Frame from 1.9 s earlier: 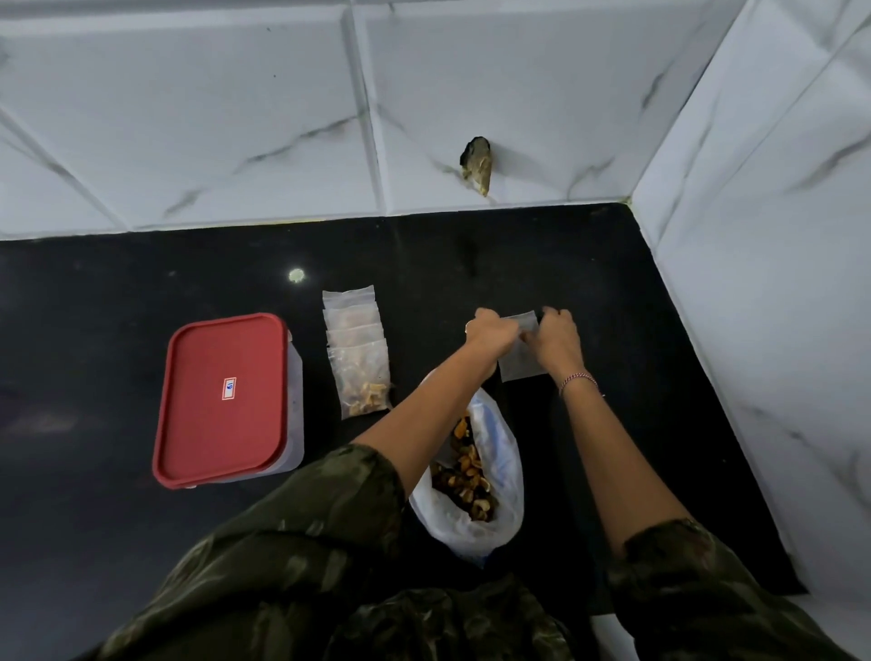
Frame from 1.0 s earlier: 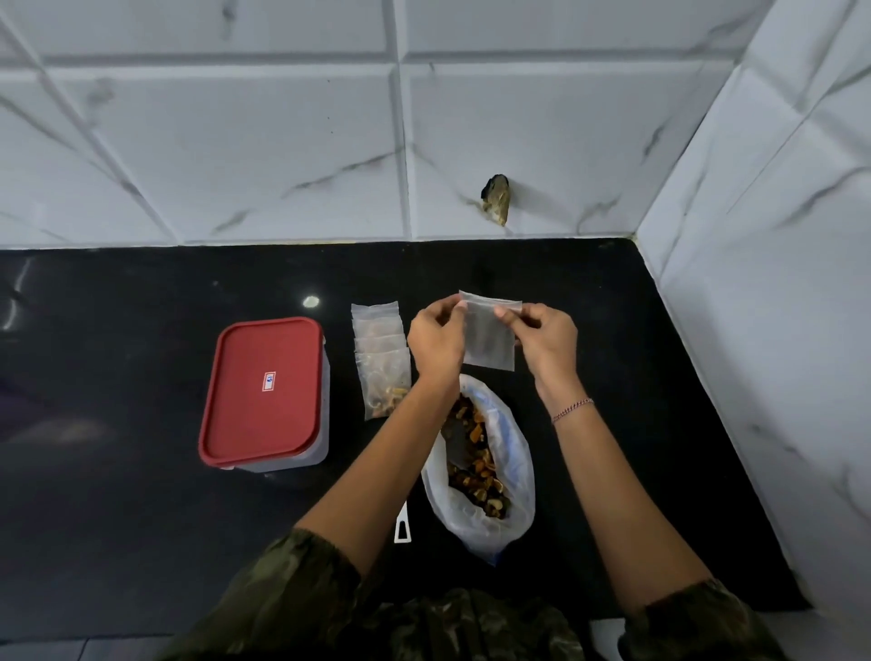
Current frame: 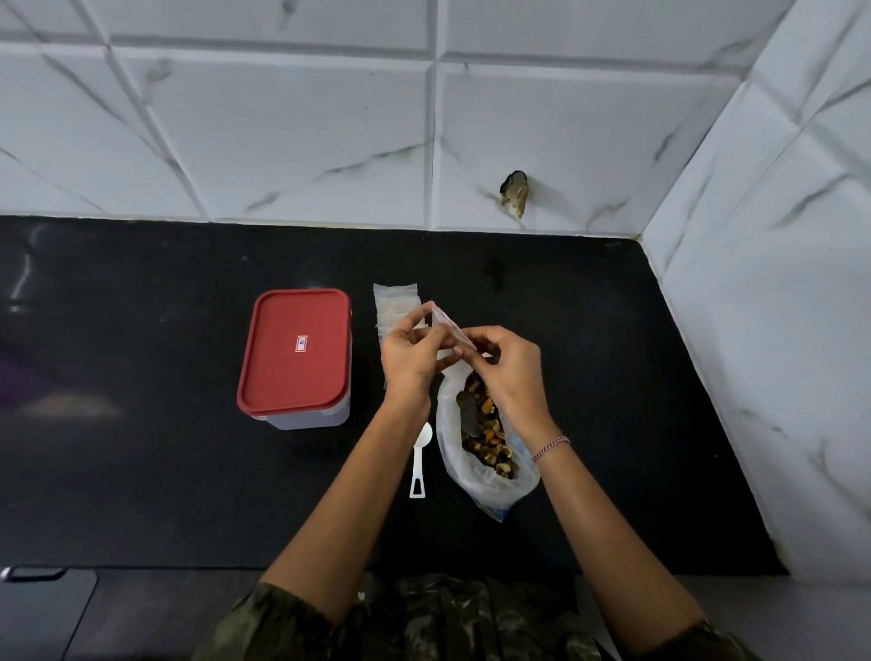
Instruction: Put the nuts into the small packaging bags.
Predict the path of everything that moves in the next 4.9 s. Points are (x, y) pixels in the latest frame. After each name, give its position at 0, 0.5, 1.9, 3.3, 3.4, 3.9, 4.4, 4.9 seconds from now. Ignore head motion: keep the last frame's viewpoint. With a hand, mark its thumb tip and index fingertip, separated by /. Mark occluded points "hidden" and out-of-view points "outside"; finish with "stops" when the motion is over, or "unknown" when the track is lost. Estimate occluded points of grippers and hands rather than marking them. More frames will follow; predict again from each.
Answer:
small clear zip bag: (449, 334) (453, 336) (432, 353) (395, 382) (390, 392) (385, 416) (409, 459) (455, 495)
white plastic measuring spoon: (419, 459) (419, 459) (419, 459) (419, 459) (419, 459) (414, 436) (510, 406) (490, 426)
left hand: (447, 324)/(434, 305) (449, 333)/(446, 305) (454, 359)/(440, 336) (418, 383)/(404, 364) (412, 396)/(401, 375) (412, 420)/(392, 402) (439, 460)/(417, 449) (476, 505)/(453, 488)
right hand: (457, 348)/(459, 332) (461, 336)/(462, 328) (433, 347)/(423, 328) (426, 374)/(435, 367) (423, 410)/(426, 410) (418, 453)/(413, 436) (527, 412)/(516, 384) (507, 431)/(488, 408)

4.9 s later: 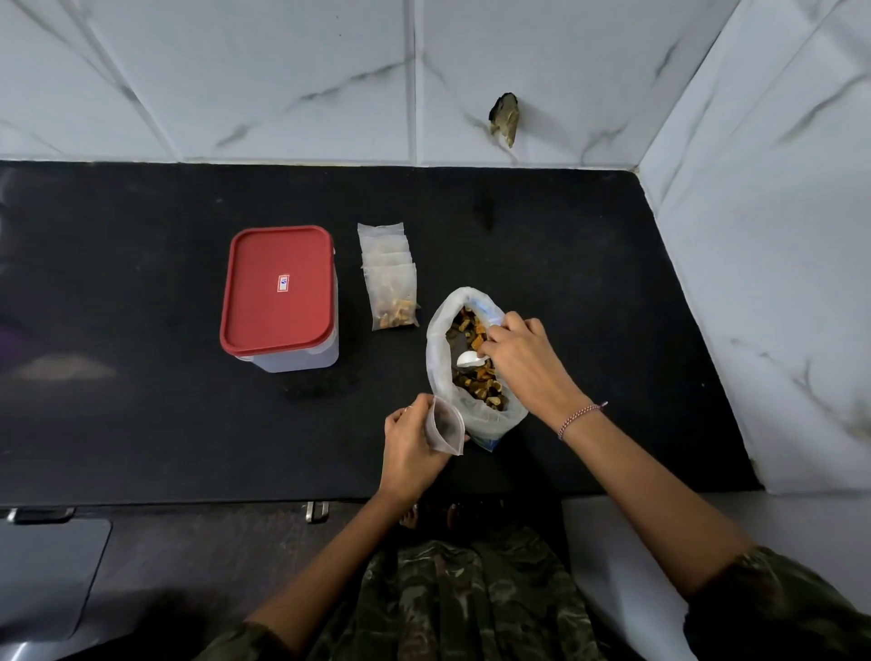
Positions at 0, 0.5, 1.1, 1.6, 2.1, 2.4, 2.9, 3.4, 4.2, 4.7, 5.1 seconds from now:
small clear zip bag: (445, 427) (453, 423) (440, 414) (419, 354) (423, 331) (424, 323) (421, 315) (420, 337) (464, 435) (473, 429) (468, 419)
white plastic measuring spoon: (479, 358) (490, 373) (498, 355) (498, 342) (496, 311) (458, 301) (431, 300) (495, 291) (487, 364) (491, 370) (474, 366)
left hand: (466, 436)/(443, 420) (462, 432)/(448, 419) (451, 424)/(439, 408) (435, 361)/(419, 342) (445, 341)/(418, 316) (448, 330)/(417, 306) (451, 319)/(419, 297) (447, 344)/(422, 323) (475, 437)/(466, 429) (480, 434)/(470, 426) (475, 424)/(467, 413)
right hand: (496, 364)/(477, 343) (502, 365)/(488, 361) (518, 346)/(506, 343) (514, 345)/(501, 326) (523, 321)/(512, 308) (485, 302)/(477, 290) (460, 326)/(443, 314) (502, 299)/(519, 266) (479, 345)/(459, 325) (489, 346)/(479, 330) (468, 351)/(461, 337)

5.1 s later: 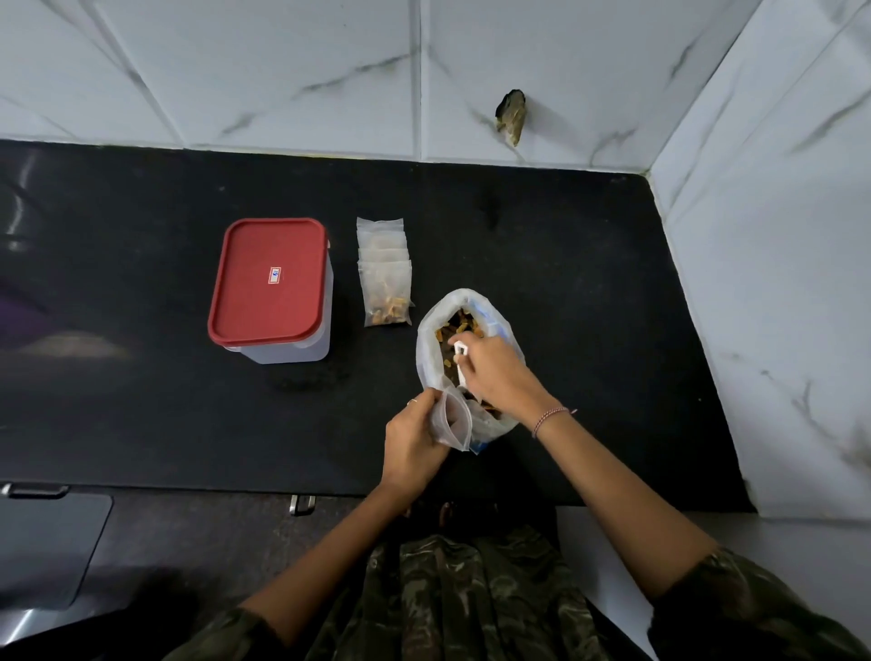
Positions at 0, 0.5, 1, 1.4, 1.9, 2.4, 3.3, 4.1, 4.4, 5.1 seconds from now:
small clear zip bag: (452, 421) (445, 427) (414, 406) (418, 396) (415, 389) (411, 365) (398, 342) (404, 344) stops
white plastic measuring spoon: (461, 368) (466, 371) (469, 351) (459, 348) (463, 344) (486, 331) (408, 334) (454, 327) (448, 319) (448, 321)
left hand: (459, 427)/(451, 416) (454, 431)/(443, 425) (437, 404)/(414, 392) (445, 399)/(423, 369) (441, 391)/(421, 365) (435, 370)/(409, 356) (428, 342)/(407, 326) (439, 350)/(407, 335) (435, 355)/(402, 339) (420, 358)/(401, 342)
right hand: (457, 352)/(451, 338) (481, 350)/(477, 344) (482, 336)/(482, 326) (474, 337)/(472, 329) (483, 342)/(482, 337) (513, 336)/(508, 330) (428, 353)/(416, 338) (467, 358)/(453, 336) (466, 361)/(448, 335) (458, 342)/(447, 326)

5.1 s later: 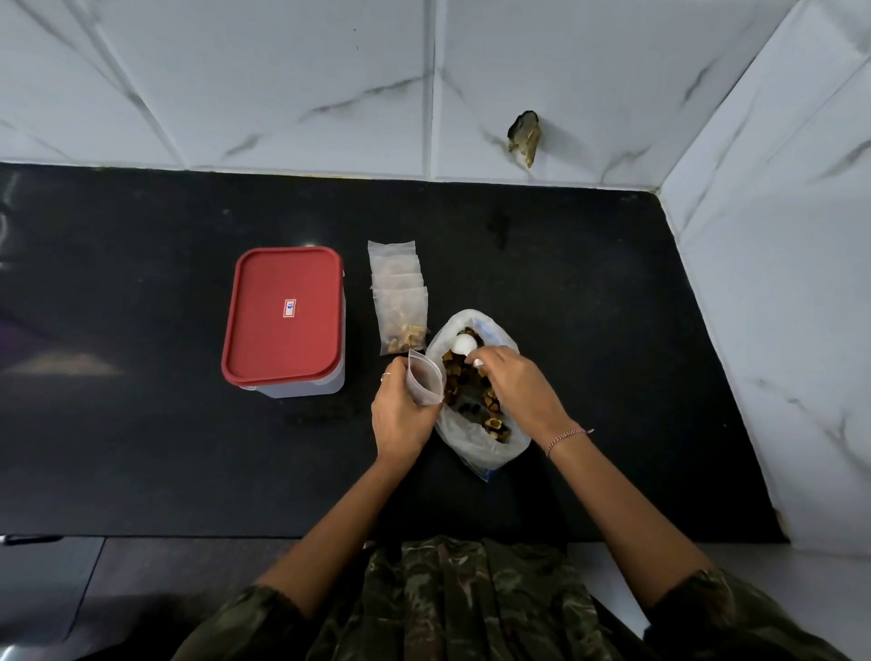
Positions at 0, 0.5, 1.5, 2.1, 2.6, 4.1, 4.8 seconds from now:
small clear zip bag: (425, 379) (424, 380) (421, 380) (414, 379) (410, 370) (400, 359) (360, 401)
white plastic measuring spoon: (470, 352) (469, 348) (476, 370) (498, 361) (476, 338) (419, 368) (407, 405)
left hand: (441, 390)/(421, 374) (439, 389)/(422, 375) (448, 385)/(432, 374) (440, 383)/(424, 374) (436, 369)/(412, 361) (432, 349)/(402, 341) (385, 395)/(363, 390)
right hand: (480, 373)/(468, 356) (480, 372)/(471, 358) (492, 360)/(485, 360) (520, 363)/(514, 356) (504, 337)/(493, 332) (437, 394)/(437, 384) (402, 437)/(406, 434)

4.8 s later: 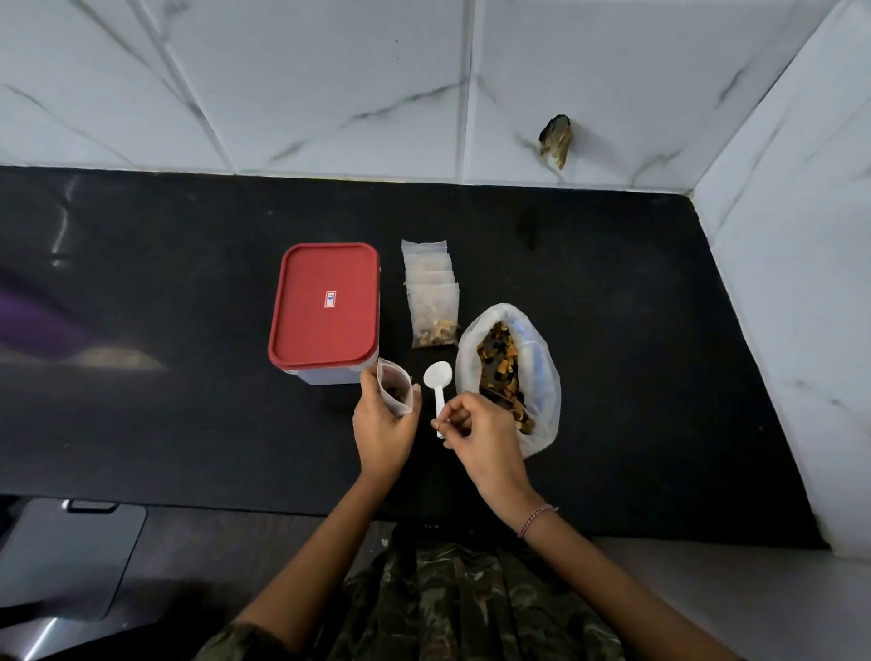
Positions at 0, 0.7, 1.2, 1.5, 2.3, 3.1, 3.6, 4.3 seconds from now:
small clear zip bag: (395, 387) (390, 393) (409, 381) (430, 370) (444, 304) (447, 291) (445, 286) (443, 305)
white plastic measuring spoon: (438, 394) (444, 399) (447, 412) stops
left hand: (419, 382)/(397, 377) (409, 397)/(406, 375) (420, 381)/(434, 341) (440, 373)/(443, 353) (431, 288)/(441, 287) (432, 267)/(440, 271) (414, 250)/(433, 270) (433, 310)/(434, 294)
right hand: (434, 423)/(438, 419) (438, 420)/(438, 413) (454, 370)/(452, 362) (442, 331)/(429, 337) (452, 281)/(452, 286) (454, 265)/(448, 278) (468, 263)/(446, 266) (454, 314)/(455, 280)

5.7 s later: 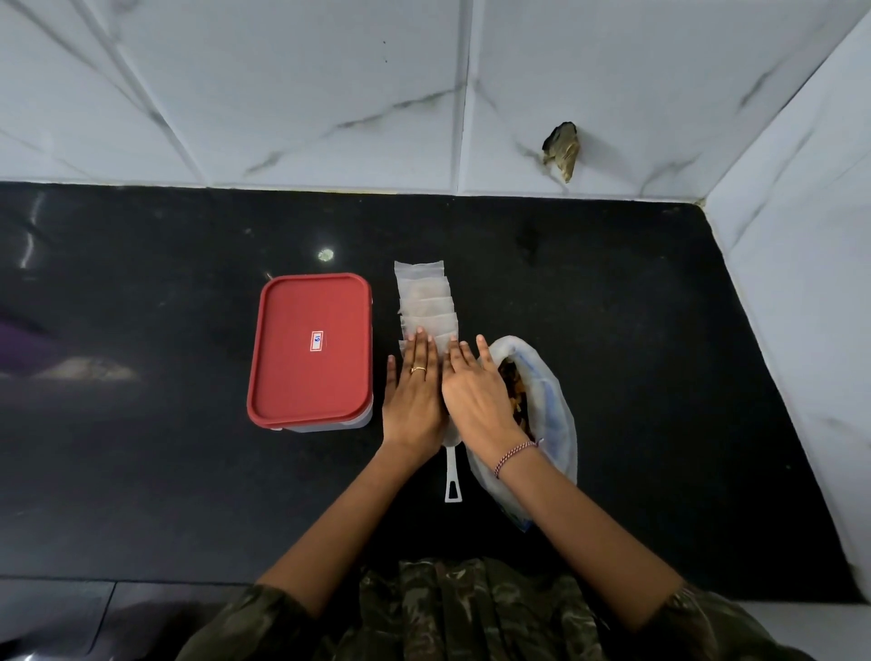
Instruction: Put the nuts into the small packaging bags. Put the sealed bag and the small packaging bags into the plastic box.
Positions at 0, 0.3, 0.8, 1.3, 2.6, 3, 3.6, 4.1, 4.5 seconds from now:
plastic box with red lid: (313, 350) (313, 350) (313, 350) (313, 350) (316, 351) (328, 356) (342, 369) (341, 376) (338, 378)
left hand: (456, 388)/(429, 333) (459, 390)/(434, 335) (450, 377)/(433, 331) (441, 355)/(436, 315) (262, 357)/(252, 355) (283, 379)/(266, 372) (285, 376)/(277, 365) (277, 384)/(280, 374) (306, 462)/(284, 414)
right hand: (447, 376)/(444, 336) (449, 378)/(443, 336) (449, 379)/(442, 335) (451, 355)/(443, 321) (347, 368)/(375, 345) (374, 360)/(388, 346) (381, 380)/(399, 370) (352, 470)/(347, 410) (370, 446)/(353, 409)

